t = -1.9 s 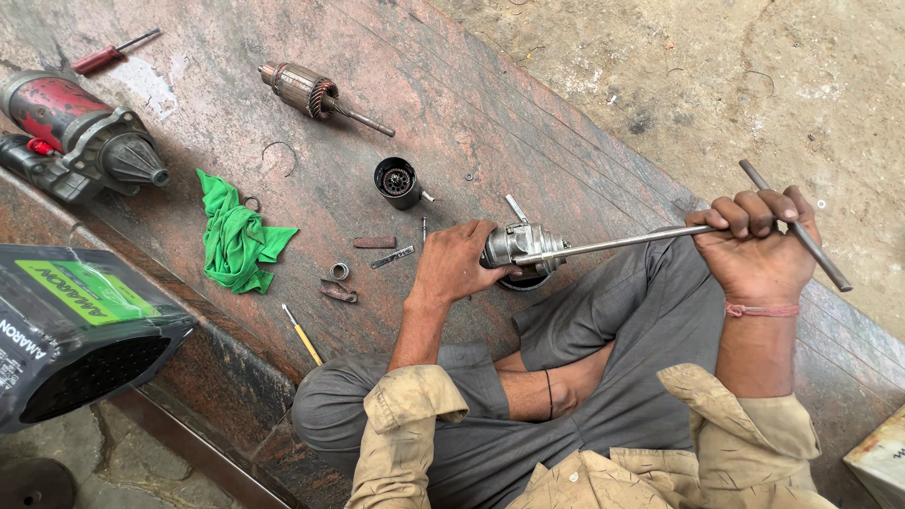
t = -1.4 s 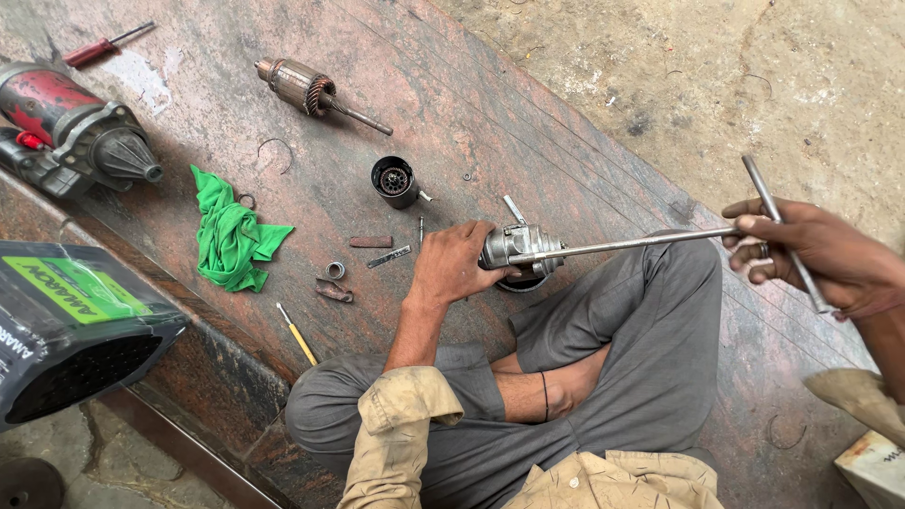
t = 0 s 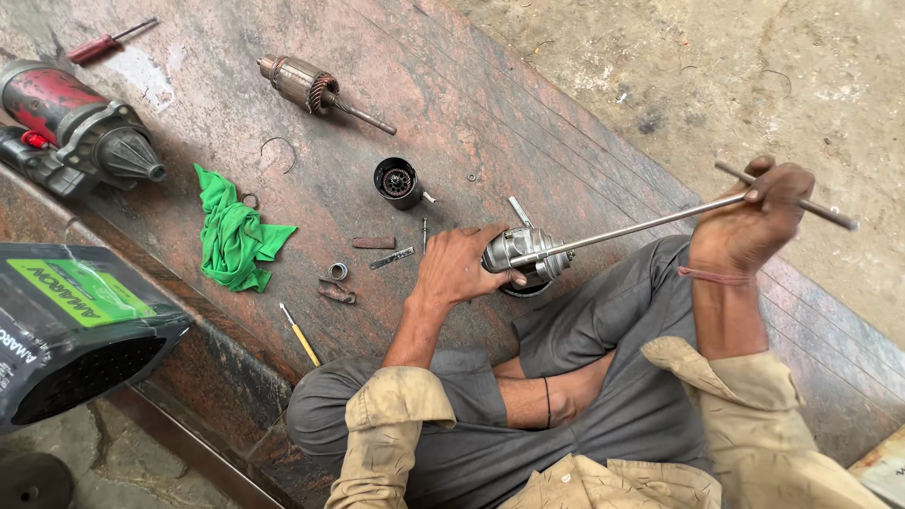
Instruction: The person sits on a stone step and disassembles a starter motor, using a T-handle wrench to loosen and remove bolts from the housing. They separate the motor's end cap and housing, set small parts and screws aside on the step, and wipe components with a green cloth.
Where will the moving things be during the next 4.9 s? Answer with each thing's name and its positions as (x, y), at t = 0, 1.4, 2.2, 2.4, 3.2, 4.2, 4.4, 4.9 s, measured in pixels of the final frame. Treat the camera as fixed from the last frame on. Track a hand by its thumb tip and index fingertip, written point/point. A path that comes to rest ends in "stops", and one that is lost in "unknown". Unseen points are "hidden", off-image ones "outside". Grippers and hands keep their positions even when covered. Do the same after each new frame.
T-handle wrench: (658, 222) (654, 223) (654, 225) (649, 223) (648, 221) (639, 218) stops
right hand: (799, 180)/(782, 211) (678, 212)/(661, 213) (655, 219)/(677, 183) (650, 210)/(657, 198) (642, 215)/(655, 203) (645, 211)/(655, 199) (639, 202)/(650, 199) (643, 213)/(655, 193)

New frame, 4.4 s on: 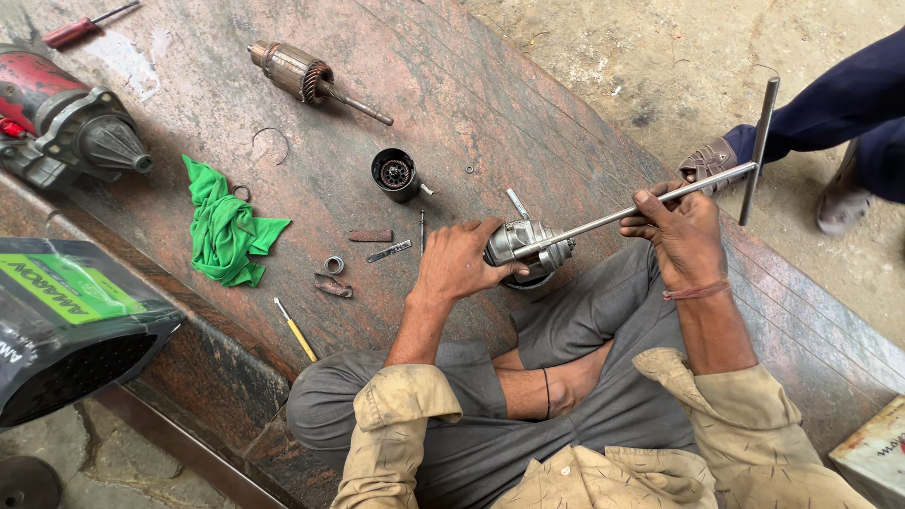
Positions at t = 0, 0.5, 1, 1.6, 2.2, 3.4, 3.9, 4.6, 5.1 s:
right hand: (641, 193)/(651, 190) (646, 204)/(658, 184) (646, 203)/(653, 184) (646, 204)/(657, 194) (641, 202)/(645, 198) (640, 198)/(645, 197) (646, 205)/(647, 197) (641, 214)/(649, 203) (631, 202)/(634, 201)

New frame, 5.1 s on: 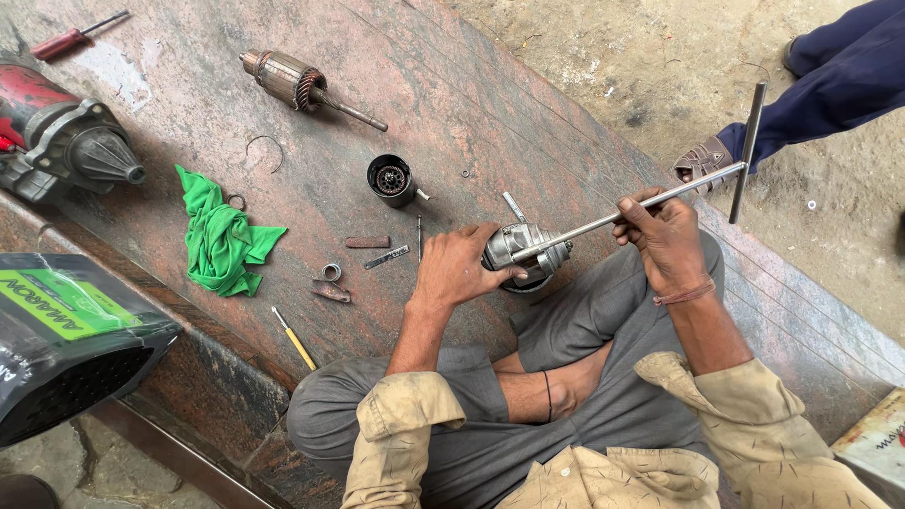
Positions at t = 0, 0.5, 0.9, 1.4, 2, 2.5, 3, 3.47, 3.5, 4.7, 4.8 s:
T-handle wrench: (636, 208) (638, 210) (639, 208) (635, 211) (640, 209) (642, 208) (641, 213) (661, 215) (667, 211) (616, 200) (616, 200)
dark cylindrical solenoid: (489, 257) (488, 257) (490, 254) (494, 253) (494, 254) (489, 252) (470, 260) hidden hidden (444, 273) (444, 274)
left hand: (523, 278)/(496, 228) (523, 277)/(495, 229) (523, 275)/(498, 227) (528, 276)/(500, 225) (528, 276)/(505, 225) (519, 280)/(501, 223) (495, 296)/(477, 244) (454, 291)/(444, 271) (454, 290)/(445, 268) (443, 292)/(439, 259) (443, 294)/(437, 262)
right hand: (628, 203)/(630, 203) (631, 218)/(630, 202) (627, 210)/(629, 206) (631, 200)/(629, 204) (633, 204)/(632, 204) (637, 217)/(645, 193) (642, 206)/(646, 201) (684, 192)/(674, 195) (682, 186)/(671, 191) (595, 206)/(625, 178) (597, 207)/(627, 179)

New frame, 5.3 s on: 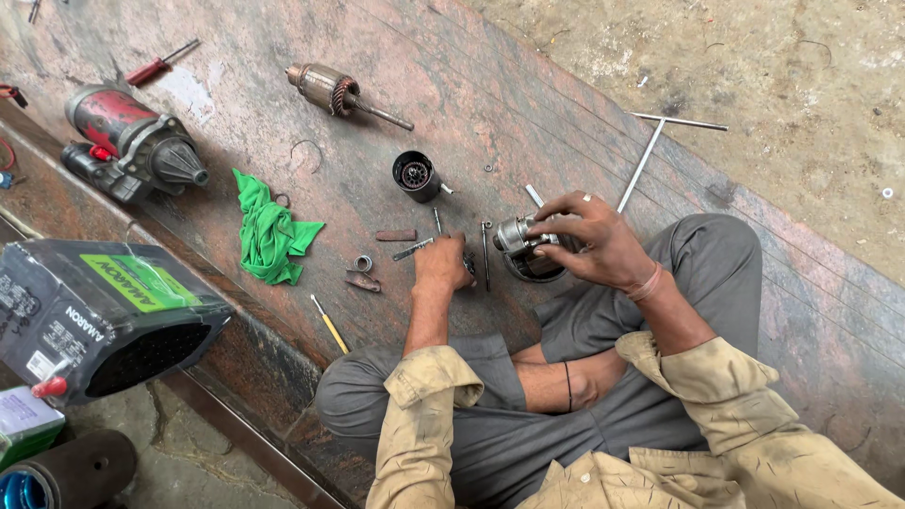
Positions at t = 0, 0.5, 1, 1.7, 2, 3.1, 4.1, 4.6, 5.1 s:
silver starter motor housing: (534, 239) (526, 237) (522, 237) (527, 236) (539, 238) (541, 241) (541, 242) (537, 241) (564, 241)
black round cover plate: hidden hidden hidden hidden hidden hidden hidden (510, 252) (536, 249)
small screw: hidden hidden hidden hidden (549, 192) hidden (482, 210) stops
left hand: (472, 284)/(459, 245) (476, 289)/(462, 245) (496, 261)/(491, 219) (504, 263)/(503, 217) (491, 263)/(494, 219) (534, 267)/(517, 213) (540, 276)/(497, 229) (539, 277)/(505, 227) (559, 277)/(532, 223)
right hand: (542, 255)/(534, 231) (534, 253)/(529, 238) (538, 251)/(532, 234) (545, 249)/(538, 232) (557, 195)/(552, 187) (533, 221)/(532, 214) (475, 211)/(466, 202) (530, 269)/(522, 220) (564, 264)/(566, 215)

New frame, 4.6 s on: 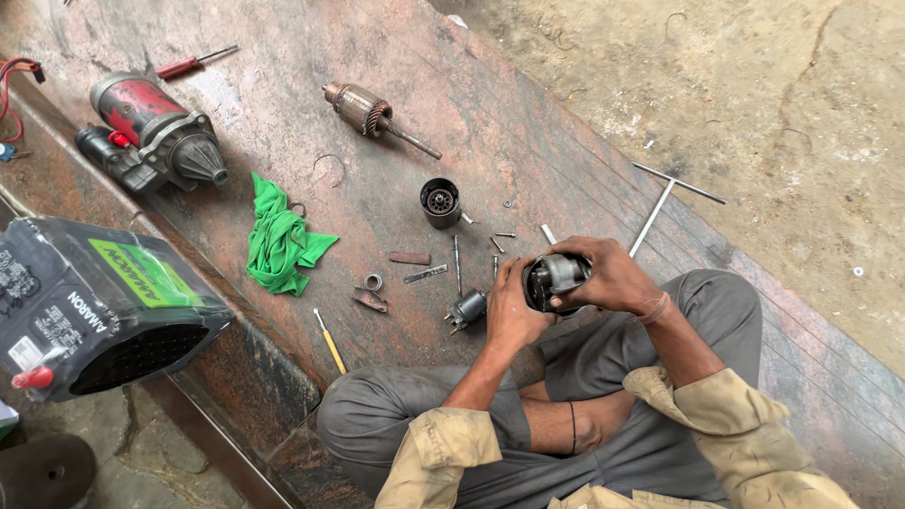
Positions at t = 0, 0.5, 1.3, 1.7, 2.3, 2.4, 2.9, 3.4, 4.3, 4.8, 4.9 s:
silver starter motor housing: (559, 279) (589, 282) (575, 283) (575, 280) (597, 277) (599, 276) (570, 278) (570, 278) (583, 277) stops
pinion drive gear assembly: hidden hidden hidden hidden hidden hidden (564, 284) (564, 284) (562, 284) (528, 258) (517, 256)
black round cover plate: (537, 286) (563, 289) (560, 284) (563, 283) (580, 283) (581, 284) (479, 252) (488, 257) stops
small metal solenoid plunger: hidden (612, 270) (607, 267) (630, 236) (584, 242) (579, 241) (565, 236) (536, 242) stops
left hand: (560, 314)/(530, 261) (588, 315)/(566, 260) (574, 303)/(560, 254) (576, 306)/(558, 252) (602, 281)/(593, 252) (607, 278)/(597, 250) (504, 242)/(484, 224) (511, 255)/(496, 228) (584, 298)/(580, 244) (565, 265)/(529, 203) (551, 260)/(498, 194)
right hand: (557, 304)/(553, 256) (593, 303)/(598, 256) (611, 282)/(610, 251) (629, 253)/(635, 223) (573, 245)/(579, 226) (570, 244)/(575, 226) (555, 238)/(558, 222) (538, 242)/(536, 224) (610, 222)/(581, 230) (621, 218)/(595, 223) (622, 220)/(599, 224)

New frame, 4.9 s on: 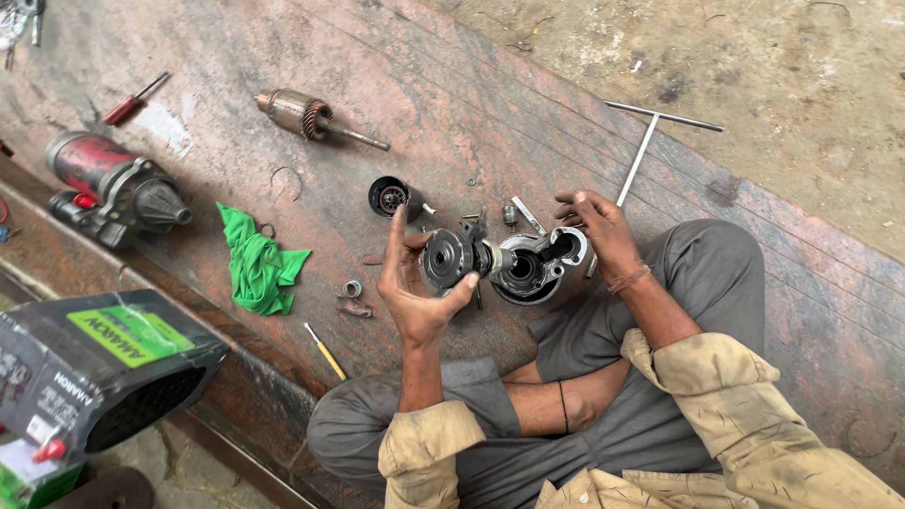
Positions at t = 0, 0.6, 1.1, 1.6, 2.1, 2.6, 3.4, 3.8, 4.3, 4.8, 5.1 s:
pinion drive gear assembly: (460, 259) (377, 286) (372, 313) (369, 295) (367, 276) (356, 298) (420, 387) (439, 379) (429, 396) (440, 394) (453, 392)
green cloth: (259, 264) (259, 264) (259, 264) (247, 259) (223, 274) (558, 255) (520, 304) stops
left hand: (472, 275)/(408, 210) (399, 299)/(317, 265) (379, 334)/(325, 306) (359, 288)/(326, 270) (369, 292)/(317, 275) (365, 324)/(307, 299) (450, 460)/(375, 395) (476, 444)/(400, 393) (443, 475)/(369, 422) (461, 460)/(390, 414) (510, 476)/(396, 427)
right hand: (576, 192)/(556, 197) (587, 201)/(571, 204) (436, 272)/(436, 259) (206, 327)/(212, 319) (85, 289)/(105, 298) (666, 299)/(600, 262) (491, 450)/(499, 430) (514, 369)/(503, 362) (532, 413)/(521, 388) (522, 372)/(509, 374) (512, 354)/(491, 359)

